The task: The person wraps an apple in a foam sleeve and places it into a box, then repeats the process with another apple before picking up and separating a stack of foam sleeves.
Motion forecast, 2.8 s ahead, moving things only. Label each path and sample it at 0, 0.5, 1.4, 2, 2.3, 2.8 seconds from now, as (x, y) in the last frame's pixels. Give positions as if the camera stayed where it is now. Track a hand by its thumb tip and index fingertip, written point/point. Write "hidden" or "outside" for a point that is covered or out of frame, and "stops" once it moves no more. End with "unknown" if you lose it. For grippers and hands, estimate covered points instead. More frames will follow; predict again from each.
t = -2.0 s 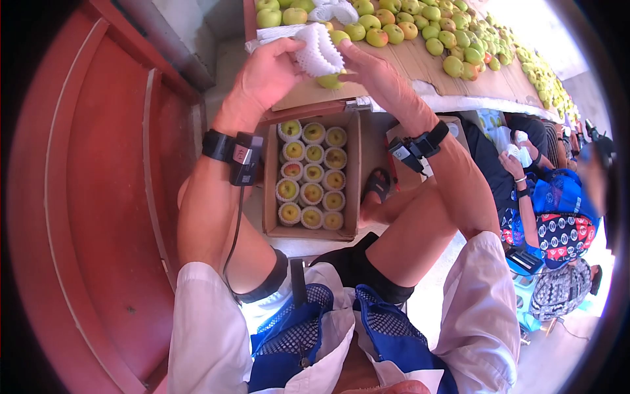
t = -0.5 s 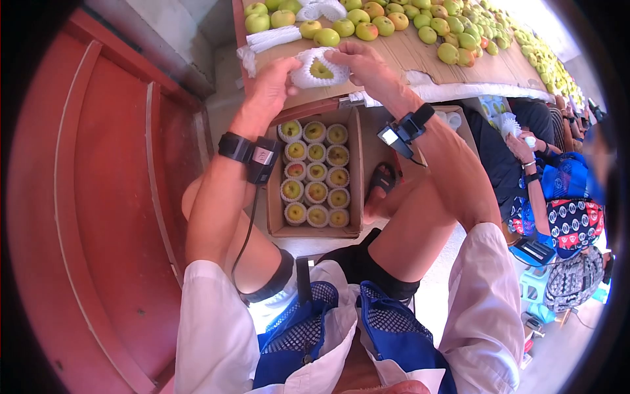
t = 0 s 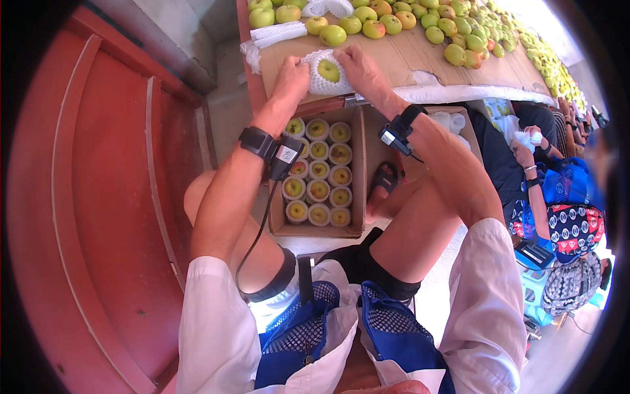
green apple: (328, 71) (331, 60) (333, 49) (331, 48) (333, 46) (302, 56)
white foam net sleeve: (326, 74) (331, 65) (334, 54) (332, 53) (335, 52) (306, 62)
left hand: (307, 62)/(306, 64) (303, 54)/(309, 52) (304, 48)/(312, 46) (304, 45)/(321, 44) (302, 45)/(319, 42) (275, 44)/(284, 38)
right hand: (334, 54)/(341, 57) (344, 36)/(342, 43) (351, 22)/(345, 29) (357, 19)/(346, 27) (363, 21)/(345, 26) (330, 45)/(323, 40)

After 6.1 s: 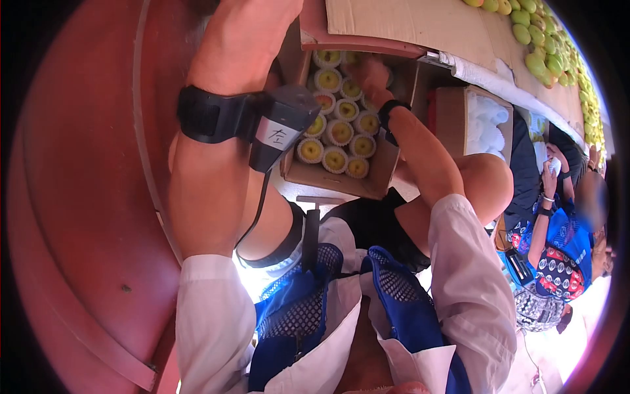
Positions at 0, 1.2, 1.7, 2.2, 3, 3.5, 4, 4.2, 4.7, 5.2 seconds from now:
bunch of white foam sleeves: outside outside outside outside hidden (525, 5) (524, 25) (508, 14) (400, 81) (313, 151)
right hand: (345, 65)/(362, 51) (343, 103)/(354, 99) outside unknown

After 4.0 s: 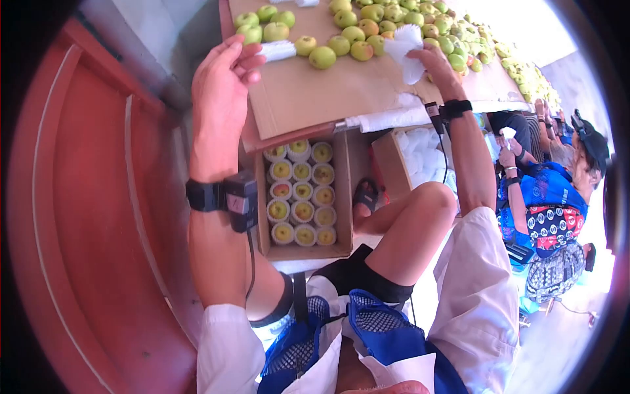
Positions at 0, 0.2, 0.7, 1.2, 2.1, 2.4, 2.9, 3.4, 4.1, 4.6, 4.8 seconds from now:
green apple: (322, 57) (322, 57) (322, 57) (322, 57) (322, 57) (322, 56) (308, 73) (303, 91) stops
bunch of white foam sleeves: (406, 51) (380, 58) (320, 160) (281, 230) stops
white foam net sleeve: hidden hidden hidden hidden (292, 102) (270, 85) (258, 81) (261, 77) (279, 76) (297, 69) (301, 64)
left hand: (237, 45)/(242, 38) (219, 46)/(226, 42) unknown
right hand: (408, 54)/(408, 52) (385, 59)/(379, 53) unknown

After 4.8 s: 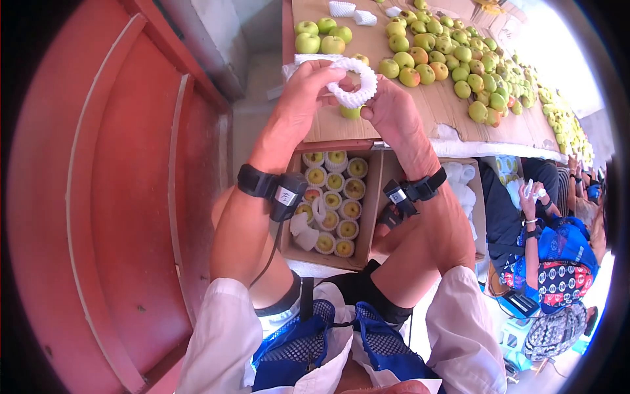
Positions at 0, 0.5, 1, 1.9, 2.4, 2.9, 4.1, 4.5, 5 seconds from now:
green apple: (351, 107) (351, 107) (351, 107) (354, 102) (355, 94) (361, 92) (369, 87) stops
white foam net sleeve: (351, 82) (356, 79) (351, 76) (351, 106) (352, 100) (359, 99) (367, 92) stops
left hand: (337, 69)/(344, 64) (337, 70)/(353, 68) (343, 69)/(353, 63) (343, 90)/(343, 99) (334, 85)/(339, 91) (339, 83)/(344, 89) (348, 82)/(357, 78) (355, 84)/(361, 80) (371, 88)/(372, 81)
right hand: (373, 81)/(364, 79) (380, 71)/(372, 69) (379, 65)/(360, 64) (365, 89)/(364, 96) (373, 80)/(366, 87) (380, 76)/(375, 79) (397, 68)/(390, 69) stops

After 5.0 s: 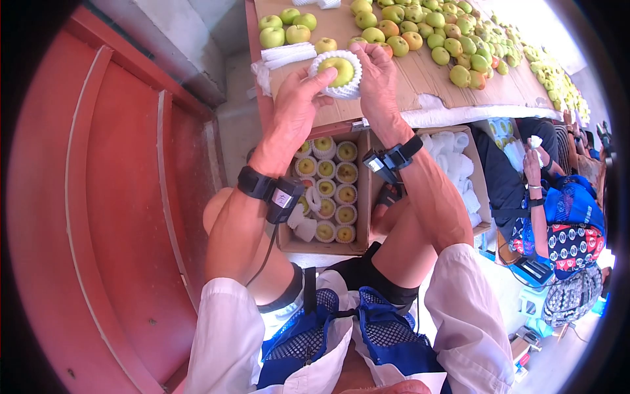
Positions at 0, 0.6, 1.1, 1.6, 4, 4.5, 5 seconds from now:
green apple: (336, 72) (324, 68) (319, 73) (335, 128) (330, 149) stops
white foam net sleeve: (337, 76) (326, 73) (319, 77) (328, 134) (330, 153) stops
white foam net sleeve: (313, 198) (313, 198) (313, 198) (313, 198) (313, 198) (309, 192) (304, 185)
left hand: (329, 70)/(333, 63) (316, 66)/(321, 59) (316, 71)/(318, 68) (332, 118)/(324, 111) unknown
right hand: (357, 45)/(353, 48) (352, 59)/(349, 56) (331, 84)/(329, 38) (332, 145)/(320, 106) unknown

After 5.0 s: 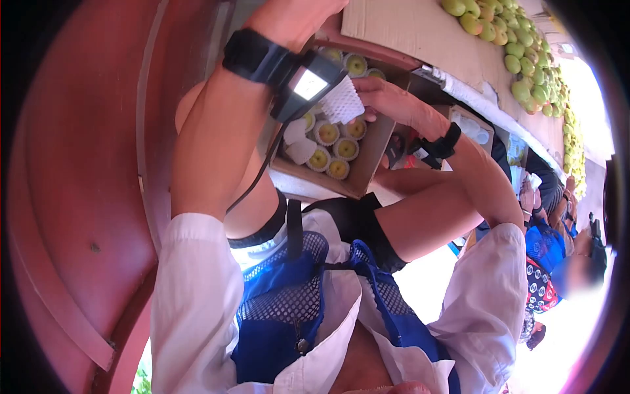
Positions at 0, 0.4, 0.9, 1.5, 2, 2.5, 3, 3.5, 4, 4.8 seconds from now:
white foam net sleeve: (341, 100) (400, 26) (433, 8) (435, 8) (422, 4) outside outside outside outside outside
yellow-green apple: hidden outside outside outside outside outside outside (437, 19) (425, 31) (456, 37)
left hand: outside outside outside outside (443, 4)/outside outside outside outside outside outside
right hand: (352, 100)/(333, 96) (412, 33)/(389, 22) (438, 22)/(420, 6) (445, 19)/(427, 3) (430, 12)/(417, 6) outside outside (452, 21)/(435, 14) (422, 44)/(431, 19) (493, 0)/outside

